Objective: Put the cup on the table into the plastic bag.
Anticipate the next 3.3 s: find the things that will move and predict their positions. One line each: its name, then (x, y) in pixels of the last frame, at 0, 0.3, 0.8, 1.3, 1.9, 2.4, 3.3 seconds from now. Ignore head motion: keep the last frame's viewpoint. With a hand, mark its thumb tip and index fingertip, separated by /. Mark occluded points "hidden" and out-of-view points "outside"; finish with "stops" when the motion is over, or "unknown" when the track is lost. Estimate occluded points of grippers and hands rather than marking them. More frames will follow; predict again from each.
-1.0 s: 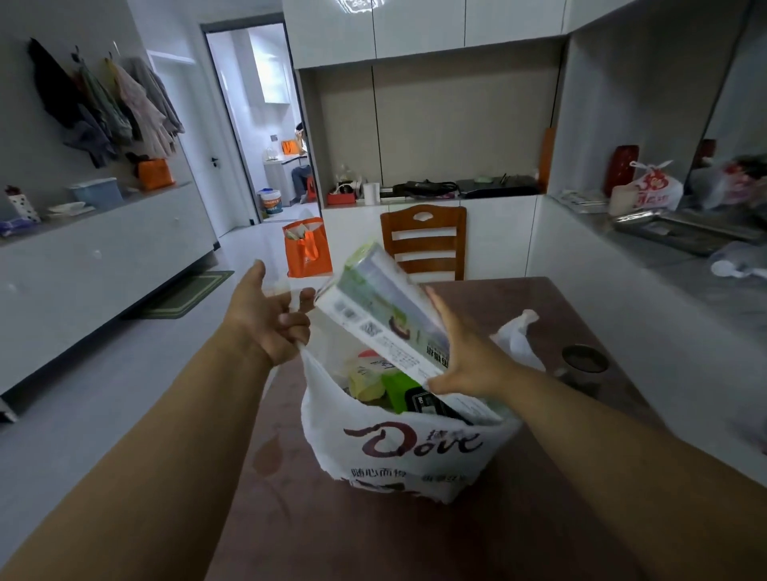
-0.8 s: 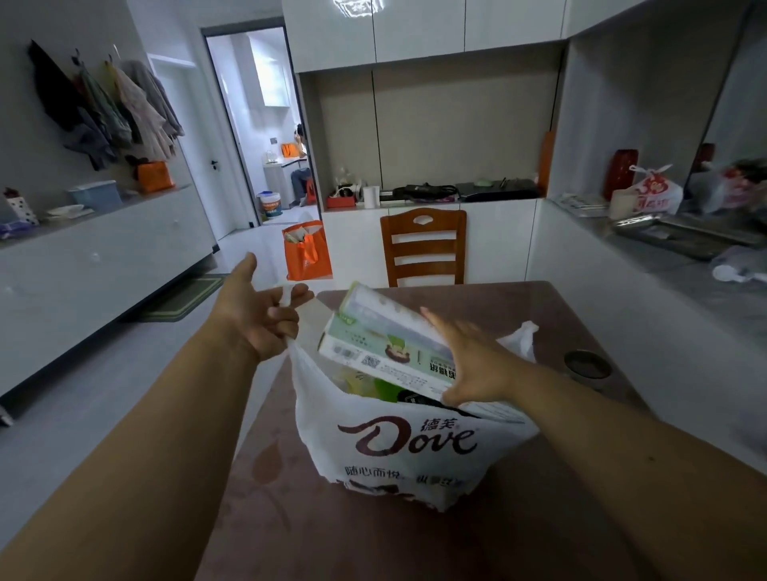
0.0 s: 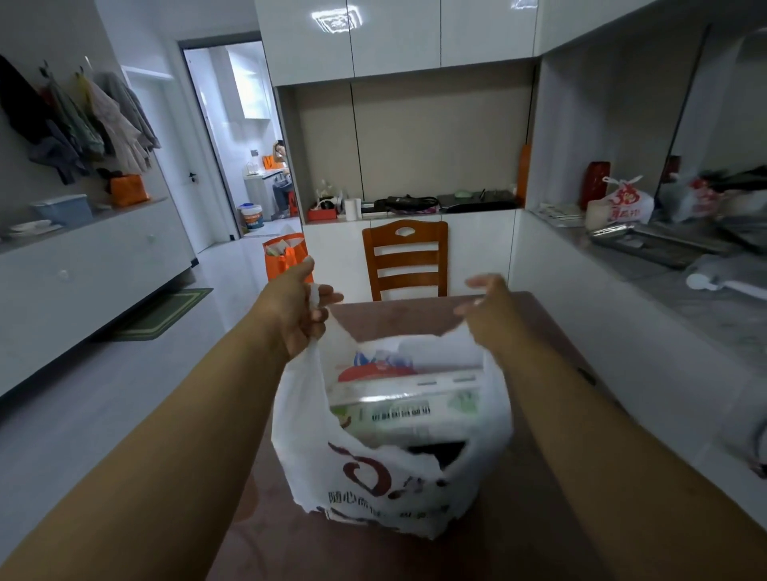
long white and green packaging box: (405, 406) (441, 302) (438, 374) stops
white Dove plastic bag: (389, 461) (410, 346) (435, 378) (431, 411) (436, 419) stops
dark translucent cup: (586, 377) (586, 377) (586, 377) (586, 377) (586, 377) (571, 358) (405, 348)
left hand: (312, 259)/(336, 289) (316, 178)/(326, 191) (369, 278)/(369, 279) (377, 271)/(381, 281) (392, 281)/(399, 301) (384, 279)/(393, 294) (365, 285)/(365, 280)
right hand: (460, 312)/(465, 280) (484, 200)/(486, 161) (481, 277)/(483, 262) (472, 272)/(475, 265) (544, 348)/(543, 376) (559, 373)/(567, 364) (436, 337)/(439, 336)

